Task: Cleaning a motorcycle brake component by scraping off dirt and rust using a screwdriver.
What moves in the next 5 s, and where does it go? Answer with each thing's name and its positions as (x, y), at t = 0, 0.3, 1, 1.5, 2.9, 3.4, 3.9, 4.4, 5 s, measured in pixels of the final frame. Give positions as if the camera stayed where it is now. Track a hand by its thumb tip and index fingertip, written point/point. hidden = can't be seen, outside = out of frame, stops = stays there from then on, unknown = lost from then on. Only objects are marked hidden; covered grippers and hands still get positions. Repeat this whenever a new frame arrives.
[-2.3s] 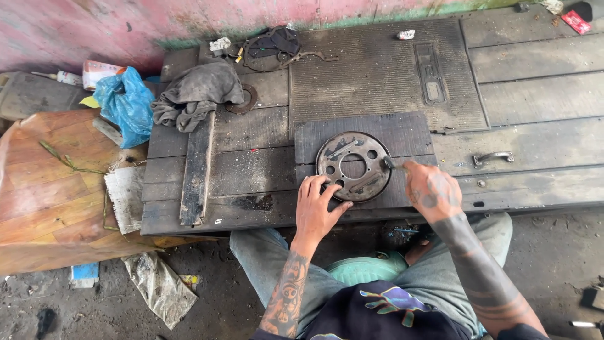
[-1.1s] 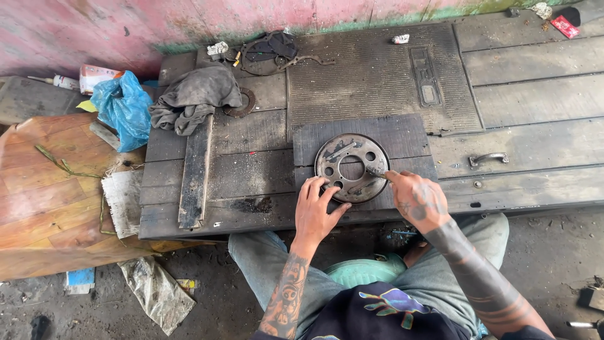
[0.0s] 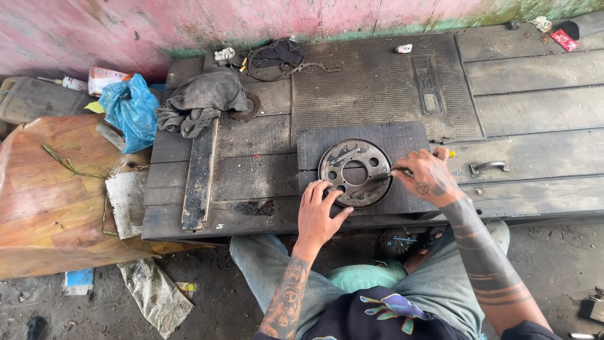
yellow-handled wire brush: (412, 167) (407, 165) (386, 173) (391, 176) (393, 188) (407, 181) (407, 183) (390, 187) (423, 177)
right hand: (395, 174)/(397, 172) (392, 173)/(392, 172) (371, 188)/(373, 186) (377, 185)/(374, 184) (375, 197)/(375, 194) (389, 186)/(391, 180) (389, 188)/(391, 183) (372, 198)/(371, 192) (405, 181)/(407, 176)

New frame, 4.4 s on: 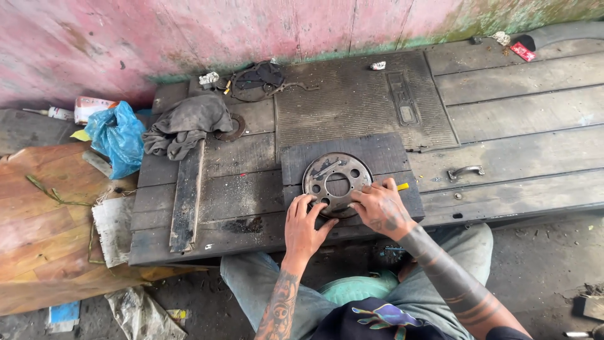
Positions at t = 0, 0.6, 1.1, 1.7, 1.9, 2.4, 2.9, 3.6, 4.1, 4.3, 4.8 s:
yellow-handled wire brush: (372, 195) (403, 184) (383, 183) (401, 174) (394, 178) (396, 185) (395, 180) (394, 173) (400, 168) (396, 177) (398, 174)
left hand: (336, 221)/(324, 206) (340, 223)/(326, 206) (328, 187)/(316, 168) stops
right hand: (356, 207)/(354, 202) (386, 189)/(387, 184) (367, 191)/(368, 186) (383, 179)/(387, 177) (379, 183)/(381, 180) (379, 189)/(382, 185) (378, 186)/(381, 183) (379, 179)/(383, 176) (382, 174)/(387, 171) (379, 183)/(384, 180) (380, 179)/(384, 178)

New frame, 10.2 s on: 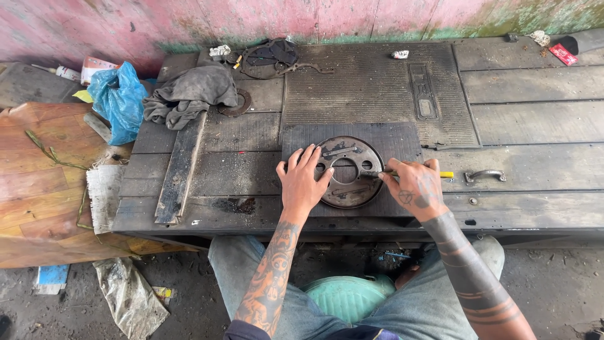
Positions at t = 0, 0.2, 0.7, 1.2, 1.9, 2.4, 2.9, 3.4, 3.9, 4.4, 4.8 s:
right hand: (385, 176)/(391, 176) (383, 180)/(389, 178) (380, 184)/(386, 181) (376, 185)/(382, 184) (378, 183)/(383, 180) (385, 179)/(392, 178) (382, 177)/(385, 177) (379, 179)/(381, 177) (384, 180)/(388, 180) (384, 177)/(387, 178) (380, 174)/(384, 175)

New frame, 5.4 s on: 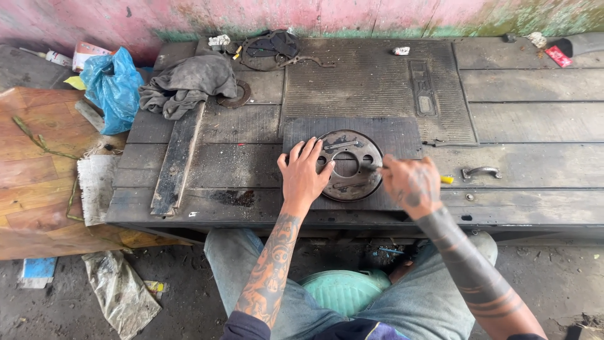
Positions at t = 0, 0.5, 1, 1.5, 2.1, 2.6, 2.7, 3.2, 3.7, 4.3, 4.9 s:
yellow-handled wire brush: (407, 173) (409, 173) (407, 169) (404, 177) (406, 176) (414, 170) (417, 169) (418, 171) (419, 177) (412, 187) (400, 179)
left hand: (331, 164)/(320, 143) (332, 165)/(320, 143) (332, 164)/(320, 143) (331, 165)/(319, 143) (331, 165)/(319, 143) (331, 164)/(319, 142) (331, 163)/(319, 143) (332, 161)/(322, 139) (353, 183)/(351, 160) (367, 211)/(360, 180) (356, 206)/(354, 187)
right hand: (386, 173)/(390, 174) (391, 173)/(395, 173) (388, 166)/(394, 168) (383, 176)/(388, 178) (386, 174)/(392, 173) (397, 164)/(403, 163) (409, 161)/(412, 164) (399, 171)/(402, 170) (396, 179)/(402, 176) (390, 185)/(394, 185) (378, 182)/(378, 181)

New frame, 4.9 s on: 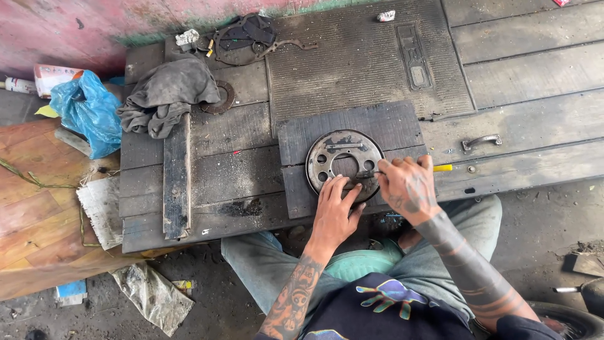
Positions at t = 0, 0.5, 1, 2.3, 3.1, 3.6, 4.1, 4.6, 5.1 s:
yellow-handled wire brush: (404, 171) (397, 178) (396, 181) (395, 174) (411, 174) (406, 173) (396, 182) (394, 173) (402, 177)
left hand: (364, 205)/(359, 187) (365, 206)/(351, 183) (355, 201)/(323, 165) (355, 201)/(322, 164) (355, 201)/(322, 164) (355, 201)/(322, 165) (354, 202)/(321, 165) (354, 202)/(322, 164) (353, 204)/(306, 165)
right hand: (382, 176)/(381, 175) (378, 182)/(378, 181) (374, 183)/(378, 184) (373, 180)/(379, 179) (386, 179)/(392, 177) (384, 179)/(387, 177) (374, 186)/(377, 184) (369, 182)/(369, 182) (377, 181)/(381, 183)

